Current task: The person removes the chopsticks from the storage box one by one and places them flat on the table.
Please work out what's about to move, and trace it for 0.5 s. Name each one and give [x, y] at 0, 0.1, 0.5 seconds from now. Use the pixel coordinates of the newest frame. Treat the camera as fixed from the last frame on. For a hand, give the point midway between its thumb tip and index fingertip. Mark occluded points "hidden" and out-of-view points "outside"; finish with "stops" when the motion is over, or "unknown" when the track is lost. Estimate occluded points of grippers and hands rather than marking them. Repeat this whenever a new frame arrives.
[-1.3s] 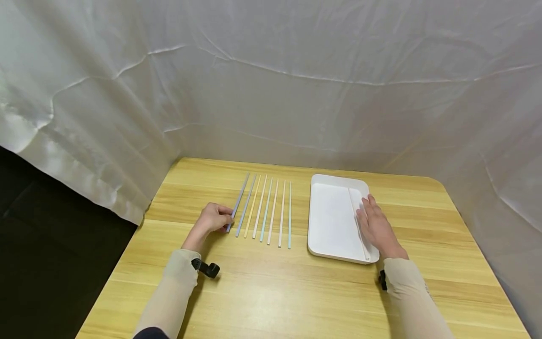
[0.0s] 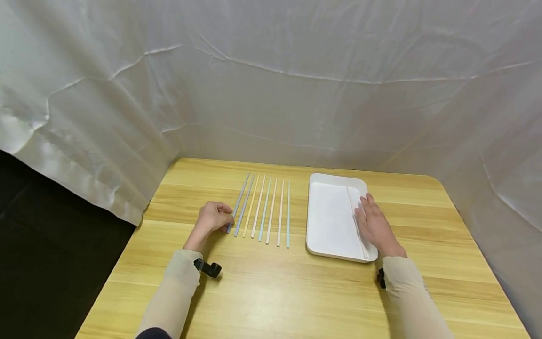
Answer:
left hand: [234, 216] [235, 214] [257, 202]

